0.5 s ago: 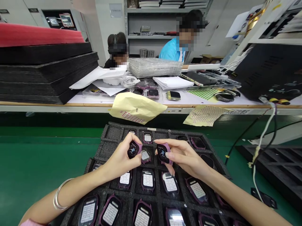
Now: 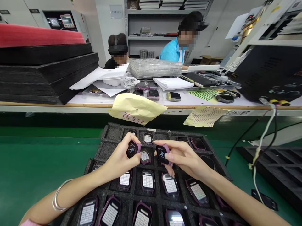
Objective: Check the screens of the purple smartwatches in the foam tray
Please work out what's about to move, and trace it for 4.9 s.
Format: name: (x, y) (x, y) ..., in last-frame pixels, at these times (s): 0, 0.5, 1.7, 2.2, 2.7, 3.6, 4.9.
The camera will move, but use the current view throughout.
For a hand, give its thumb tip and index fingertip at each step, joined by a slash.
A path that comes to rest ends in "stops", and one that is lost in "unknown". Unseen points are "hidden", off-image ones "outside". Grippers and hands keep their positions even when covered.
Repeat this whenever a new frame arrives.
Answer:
purple smartwatch: (134, 149) (140, 149) (136, 151) (135, 153) (135, 151) (133, 152) (139, 150)
left hand: (139, 152)/(138, 146) (141, 150)/(146, 142) (143, 157)/(142, 148) (141, 158)/(141, 150) (139, 157)/(141, 150) (141, 157)/(138, 149) (146, 157)/(146, 144)
right hand: (165, 155)/(154, 142) (161, 151)/(154, 135) (167, 156)/(153, 141) (165, 159)/(153, 145) (167, 158)/(154, 144) (171, 160)/(158, 145) (165, 151)/(155, 135)

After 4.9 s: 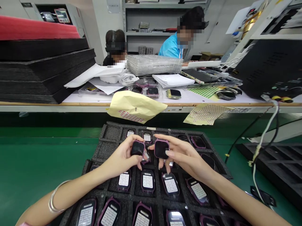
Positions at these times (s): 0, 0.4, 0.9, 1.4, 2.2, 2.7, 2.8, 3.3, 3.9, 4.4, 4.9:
purple smartwatch: (162, 149) (161, 154) (160, 156) (160, 157) (160, 156) (160, 156) (161, 155) (162, 154) (158, 153) (161, 148) (163, 149)
left hand: (145, 157)/(145, 143) (141, 157)/(140, 149) (141, 158)/(140, 151) (140, 158)/(141, 152) (140, 157)/(141, 151) (140, 159)/(141, 152) (140, 158)/(141, 151) (138, 157)/(140, 150) (145, 154)/(142, 145) (142, 153)/(147, 141) (143, 154)/(148, 142)
right hand: (165, 150)/(155, 134) (163, 157)/(152, 141) (162, 157)/(150, 144) (161, 159)/(149, 145) (160, 158)/(150, 145) (160, 157)/(149, 144) (161, 156)/(151, 142) (163, 156)/(153, 143) (160, 152)/(149, 140) (162, 148)/(155, 132) (161, 148)/(155, 133)

